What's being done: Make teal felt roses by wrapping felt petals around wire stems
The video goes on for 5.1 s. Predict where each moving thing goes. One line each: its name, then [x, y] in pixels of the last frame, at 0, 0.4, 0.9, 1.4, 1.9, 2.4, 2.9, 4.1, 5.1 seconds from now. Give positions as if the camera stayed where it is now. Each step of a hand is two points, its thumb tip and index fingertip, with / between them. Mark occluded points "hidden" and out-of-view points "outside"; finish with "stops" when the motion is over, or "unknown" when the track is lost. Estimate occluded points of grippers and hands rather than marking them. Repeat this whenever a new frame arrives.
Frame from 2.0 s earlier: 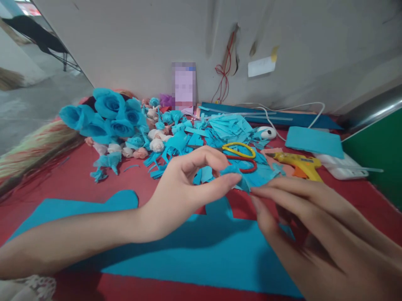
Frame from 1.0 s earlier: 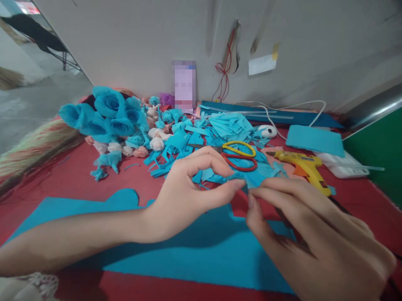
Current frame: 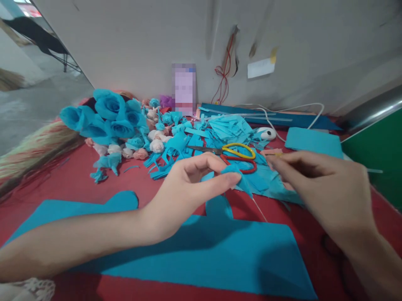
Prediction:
teal felt rosebud on wire stem: [239, 178] [246, 187] [248, 191] [248, 193] [245, 190] [244, 190] [245, 190] [246, 185] [256, 179]
left hand: [237, 177]/[225, 181] [247, 187]/[236, 190] [248, 193]/[238, 194] [249, 195]/[240, 194] [246, 192]/[231, 198] [246, 193]/[231, 196] [244, 194]/[233, 196] [245, 183]/[235, 184] [249, 192]/[248, 201]

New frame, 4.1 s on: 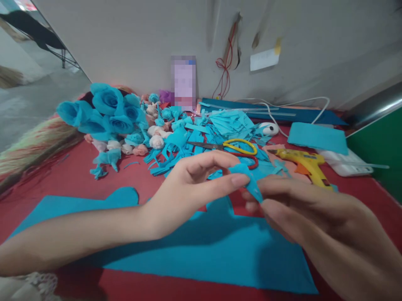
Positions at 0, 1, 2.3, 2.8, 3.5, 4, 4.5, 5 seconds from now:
teal felt rosebud on wire stem: [249, 180] [259, 173] [256, 175] [251, 177] [271, 158] [286, 153] [291, 177] [281, 188]
left hand: [247, 178]/[237, 179] [251, 187]/[251, 197] [246, 190]/[246, 193] [239, 188]/[237, 196] [226, 162]/[233, 172] [241, 163]/[233, 176] [245, 169]/[234, 176] [242, 172]/[251, 160]
right hand: [248, 202]/[248, 204] [246, 192]/[255, 202] [254, 192]/[252, 199] [248, 192]/[247, 200] [273, 170]/[262, 186] [271, 166]/[263, 176] [278, 180]/[271, 188] [258, 192]/[255, 199]

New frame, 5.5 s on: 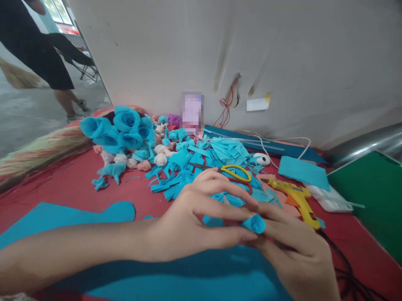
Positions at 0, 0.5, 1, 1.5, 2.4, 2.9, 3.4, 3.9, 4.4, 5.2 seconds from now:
teal felt rosebud on wire stem: [254, 223] [250, 222] [246, 220] [247, 222] [246, 214] [258, 237] [262, 242] [268, 245] [267, 249] [263, 250]
left hand: [257, 238]/[254, 228] [254, 236]/[257, 222] [252, 235]/[252, 226] [251, 231]/[245, 222] [250, 230]/[246, 218] [250, 230]/[250, 226] [248, 231]/[251, 229] [254, 241]/[253, 233] [252, 238]/[255, 233] [252, 237]/[251, 235]
right hand: [242, 227]/[235, 231] [241, 224]/[235, 234] [242, 221]/[232, 225] [240, 223]/[231, 229] [252, 224]/[253, 227] [247, 229]/[250, 231] [243, 230]/[245, 229] [238, 235]/[245, 232] [240, 235]/[245, 234] [249, 237]/[245, 237]

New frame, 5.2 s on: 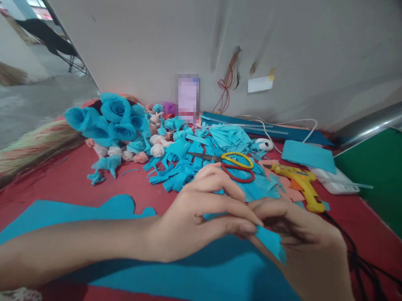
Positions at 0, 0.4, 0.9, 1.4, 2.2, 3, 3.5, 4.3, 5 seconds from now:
teal felt rosebud on wire stem: [270, 242] [277, 245] [274, 248] [271, 250] [271, 242] [269, 235] [267, 230] [229, 197] [227, 262]
left hand: [257, 228]/[257, 226] [269, 236]/[261, 228] [270, 234]/[260, 231] [269, 236]/[254, 235] [264, 234]/[257, 226] [255, 231]/[261, 221] [256, 229]/[262, 219] [160, 207]/[167, 213] [139, 214]/[149, 206]
right hand: [253, 227]/[249, 228] [251, 226]/[249, 229] [243, 229]/[245, 232] [248, 228]/[249, 236] [243, 224]/[246, 227] [243, 217]/[244, 221] [242, 212]/[244, 214] [229, 207]/[229, 211] [232, 268]/[228, 273]

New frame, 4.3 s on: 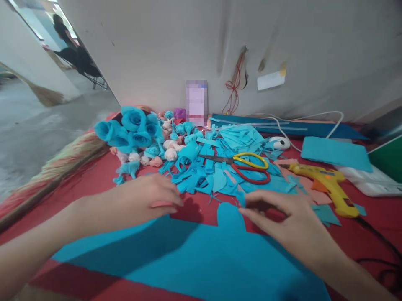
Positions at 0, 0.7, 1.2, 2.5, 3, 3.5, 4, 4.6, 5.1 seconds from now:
teal felt rosebud on wire stem: [241, 198] [243, 265] [239, 263] [239, 262] [239, 262] [239, 262] [239, 262] [250, 227] [291, 177]
teal felt petal: [158, 221] [158, 221] [158, 221] [161, 219] [162, 221] [163, 220] [165, 218] [175, 212] [274, 169]
left hand: [176, 207]/[182, 213] [157, 214]/[166, 207] [160, 213]/[162, 216] [156, 219]/[163, 224] [159, 214]/[165, 216] [158, 216]/[162, 220] [158, 219]/[163, 219] [167, 198]/[170, 204] [253, 151]/[278, 148]
right hand: [242, 208]/[242, 212] [248, 271]/[245, 276] [245, 271]/[243, 277] [243, 270]/[240, 274] [244, 271]/[242, 275] [242, 270]/[242, 274] [244, 271]/[241, 274] [238, 234]/[245, 237] [263, 203]/[264, 212]

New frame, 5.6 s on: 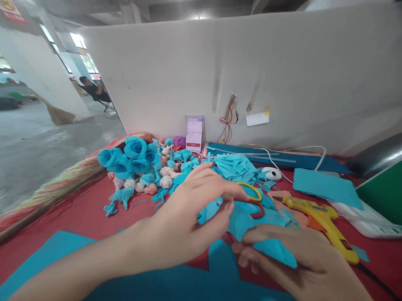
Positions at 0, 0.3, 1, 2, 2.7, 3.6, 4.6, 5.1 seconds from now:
teal felt rosebud on wire stem: [275, 252] [270, 269] [272, 288] [263, 271] [266, 247] [263, 242] [261, 248] [260, 250]
teal felt petal: [237, 219] [245, 237] [248, 239] [226, 231] [215, 245] [264, 232] [266, 241] [262, 245]
left hand: [230, 203]/[249, 207] [224, 227]/[253, 245] [258, 262]/[263, 263] [250, 259]/[249, 263] [232, 217]/[240, 226] [254, 249]/[254, 262] [241, 253]/[267, 264] [256, 270]/[258, 274]
right hand: [242, 248]/[244, 274] [249, 248]/[245, 273] [250, 253]/[253, 273] [248, 247]/[236, 242] [239, 254]/[240, 242] [245, 259]/[244, 258] [241, 269]/[241, 268] [238, 278]/[242, 287]

